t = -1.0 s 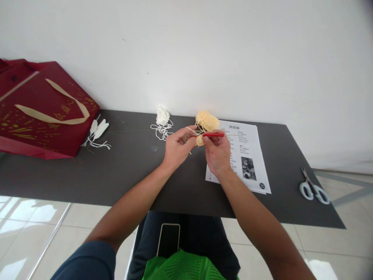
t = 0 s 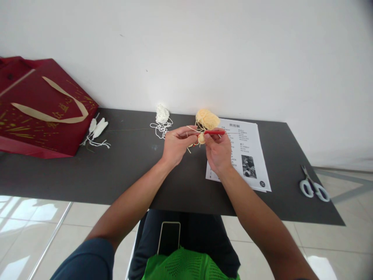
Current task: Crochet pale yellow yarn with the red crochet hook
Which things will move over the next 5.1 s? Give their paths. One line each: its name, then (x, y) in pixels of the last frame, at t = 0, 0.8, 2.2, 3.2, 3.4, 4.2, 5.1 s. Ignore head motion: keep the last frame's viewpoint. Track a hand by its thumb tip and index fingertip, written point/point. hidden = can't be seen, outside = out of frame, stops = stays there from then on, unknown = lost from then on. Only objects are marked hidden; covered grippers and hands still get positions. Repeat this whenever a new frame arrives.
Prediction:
red crochet hook: (214, 132) (214, 132) (213, 137) (210, 146) (211, 146) (212, 142) (213, 138)
right hand: (204, 134)/(212, 132) (205, 134)/(212, 132) (200, 136)/(202, 134) (198, 142)/(198, 140) (199, 141)/(199, 139) (198, 139)/(201, 136) (198, 137)/(204, 135)

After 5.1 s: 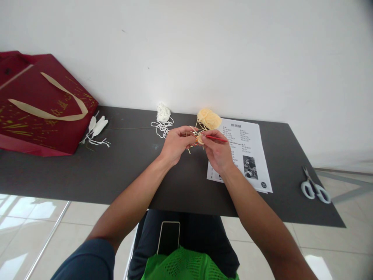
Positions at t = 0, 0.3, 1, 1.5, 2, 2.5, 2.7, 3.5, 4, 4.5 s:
orange stitch marker: hidden (196, 144) (196, 145) (197, 149) (197, 152) stops
right hand: (201, 137)/(206, 135) (200, 139)/(204, 136) (200, 139)/(205, 136) (201, 139)/(206, 138) (200, 139)/(206, 137) (200, 139)/(207, 136) (201, 139)/(206, 136) (209, 132)/(208, 133) stops

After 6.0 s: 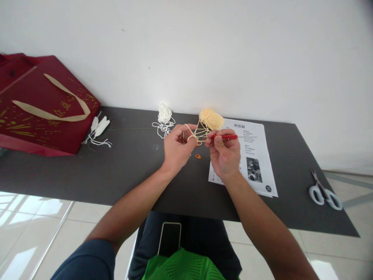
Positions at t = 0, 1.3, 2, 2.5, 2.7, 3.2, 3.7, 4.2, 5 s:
red crochet hook: (224, 137) (216, 152) (216, 141) (222, 145) (225, 142) (230, 135) (222, 134) (218, 134) (216, 149)
left hand: (196, 138)/(197, 130) (193, 131)/(188, 123) (195, 133)/(194, 121) (193, 133)/(191, 122) (192, 136)/(194, 124) (196, 137)/(199, 128) (198, 136)/(199, 132) (198, 136)/(199, 127) (197, 131)/(195, 123)
right hand: (217, 134)/(220, 135) (202, 146)/(200, 143) (207, 139)/(208, 134) (209, 142)/(212, 140) (212, 139)/(216, 138) (221, 134)/(226, 134) (216, 132)/(215, 133) (213, 133)/(213, 133) (202, 142)/(202, 138)

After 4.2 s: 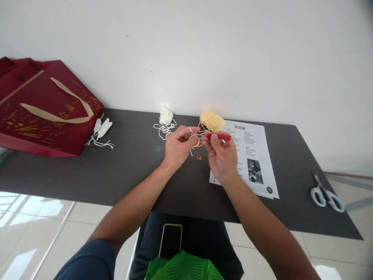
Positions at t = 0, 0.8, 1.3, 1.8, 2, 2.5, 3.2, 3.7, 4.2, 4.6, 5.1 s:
red crochet hook: (219, 136) (216, 150) (214, 151) (214, 152) (215, 148) (223, 136) (225, 138) (225, 137) (227, 137) (229, 143) (230, 142)
left hand: (199, 137)/(200, 129) (198, 133)/(196, 125) (197, 131)/(194, 124) (197, 132)/(194, 123) (196, 132)/(196, 124) (197, 137)/(196, 123) (195, 143)/(200, 136) (192, 144)/(200, 139) (196, 141)/(199, 133) (197, 140)/(199, 130) (197, 138)/(198, 125)
right hand: (214, 134)/(214, 134) (203, 144)/(203, 139) (201, 145)/(201, 140) (202, 145)/(201, 141) (203, 143)/(203, 138) (217, 134)/(219, 134) (217, 137)/(222, 137) (218, 138)/(222, 137) (219, 136)/(224, 136) (219, 142)/(225, 140) (223, 140)/(227, 140)

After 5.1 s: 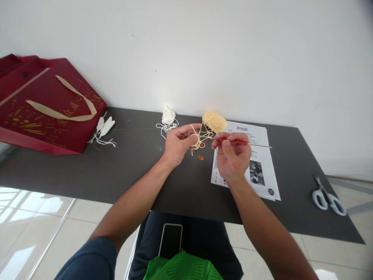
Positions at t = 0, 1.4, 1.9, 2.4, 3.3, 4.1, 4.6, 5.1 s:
red crochet hook: (233, 142) (232, 142) (232, 143) (230, 142) (216, 157) (224, 137) (228, 139) (228, 137)
right hand: (226, 141)/(230, 141) (225, 141)/(228, 141) (223, 142)/(228, 141) (222, 141)/(227, 140) (205, 148)/(203, 141) (217, 136)/(220, 136) (217, 137)/(223, 136) (219, 136)/(225, 137)

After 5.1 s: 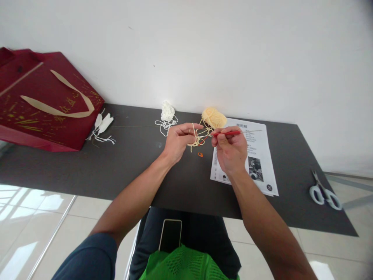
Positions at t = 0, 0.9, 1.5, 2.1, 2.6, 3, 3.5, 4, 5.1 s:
red crochet hook: (228, 133) (223, 133) (218, 134) (223, 136) (230, 137) (230, 138) (221, 146) (226, 138) (217, 151)
left hand: (197, 140)/(203, 128) (203, 137)/(202, 132) (202, 136)/(203, 124) (201, 136)/(201, 121) (200, 136)/(200, 121) (201, 136)/(200, 122) (194, 132)/(194, 123) (195, 133)/(194, 123) (199, 129)/(197, 121)
right hand: (219, 133)/(224, 133) (219, 131)/(220, 132) (214, 132)/(215, 133) (218, 133)/(221, 134) (222, 135)/(226, 135) (221, 135)/(226, 136) (210, 143)/(212, 141) (216, 136)/(221, 135) (204, 145)/(203, 140)

